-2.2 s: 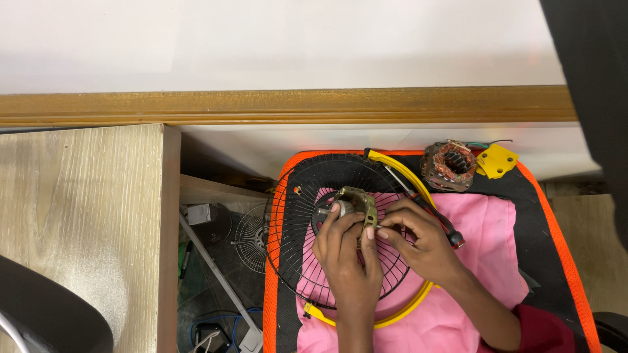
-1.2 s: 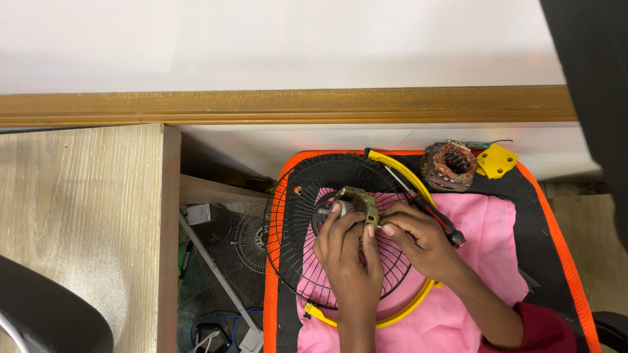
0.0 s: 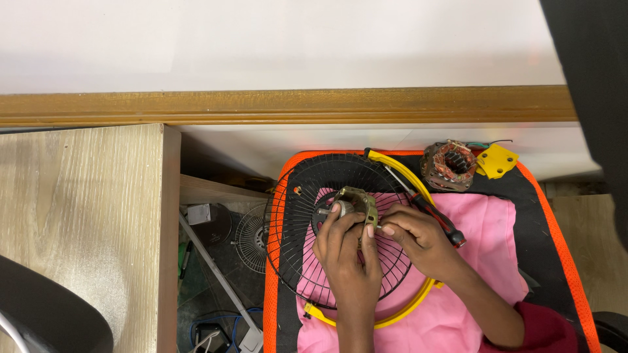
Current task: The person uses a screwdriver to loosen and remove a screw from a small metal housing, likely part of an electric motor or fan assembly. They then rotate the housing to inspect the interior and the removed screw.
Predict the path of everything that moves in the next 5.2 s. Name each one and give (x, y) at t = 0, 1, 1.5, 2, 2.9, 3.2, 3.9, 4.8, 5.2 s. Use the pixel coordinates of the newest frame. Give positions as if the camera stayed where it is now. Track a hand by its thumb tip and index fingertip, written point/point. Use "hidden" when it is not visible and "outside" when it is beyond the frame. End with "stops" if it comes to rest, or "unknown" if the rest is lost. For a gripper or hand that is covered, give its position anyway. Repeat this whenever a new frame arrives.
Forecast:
brass-colored motor housing with rotor and shaft: (357, 206) (357, 206) (358, 205) (359, 209) (359, 218) (350, 223) (379, 222) (403, 218) (400, 225)
small silver screw: (381, 227) (385, 220) (409, 233) (458, 197) (453, 211) stops
left hand: (369, 228)/(368, 225) (369, 229)/(368, 225) (372, 230)/(363, 217) (375, 229)/(363, 212) (363, 238)/(351, 223) (362, 236)/(339, 221) (374, 237)/(359, 212) (399, 232)/(386, 204) (408, 239)/(392, 223)
right hand: (383, 231)/(381, 229) (385, 230)/(386, 225) (411, 242)/(405, 232) (459, 206)/(459, 198) (460, 208)/(461, 201) (475, 198)/(475, 192) (433, 240)/(433, 225) (424, 217)/(412, 200) (432, 229)/(418, 201)

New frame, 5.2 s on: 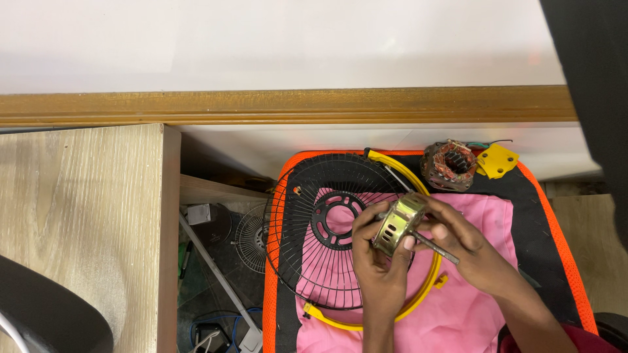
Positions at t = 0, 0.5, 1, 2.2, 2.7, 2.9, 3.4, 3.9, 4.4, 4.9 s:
brass-colored motor housing with rotor and shaft: (400, 225) (427, 232) (427, 234) (428, 236) (426, 238) (424, 240) (428, 241) (424, 234) stops
left hand: (408, 238)/(392, 222) (409, 247)/(384, 220) (427, 243)/(410, 208) (420, 239)/(417, 209) (428, 248)/(429, 220) (432, 252)/(429, 224) (420, 242)/(406, 205) (435, 260)/(405, 211) (436, 256)/(414, 212) (436, 256)/(411, 209)
right hand: (432, 229)/(418, 200) (429, 263)/(430, 195) (424, 274)/(435, 202) (440, 279)/(434, 200) (424, 284)/(439, 204) (415, 283)/(446, 223) (418, 272)/(470, 227) (443, 259)/(442, 209) (444, 256)/(447, 208) (446, 253)/(447, 206)

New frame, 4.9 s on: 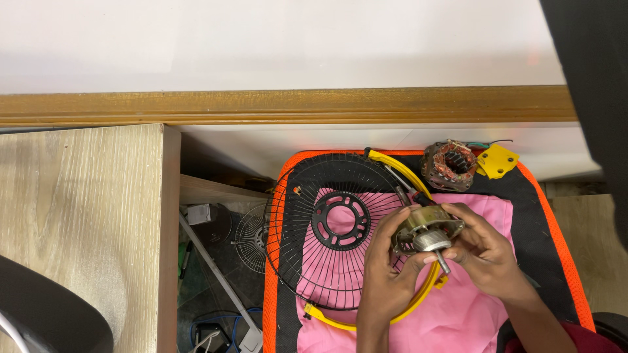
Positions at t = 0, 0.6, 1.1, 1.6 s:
brass-colored motor housing with rotor and shaft: (427, 231) (413, 181) (394, 172) (399, 160)
left hand: (436, 256)/(410, 209) (387, 227)/(370, 194) (386, 226)/(374, 195) (391, 226)/(379, 197)
right hand: (446, 253)/(446, 206) (413, 205)/(439, 162) (390, 194)/(405, 161) (398, 184)/(415, 147)

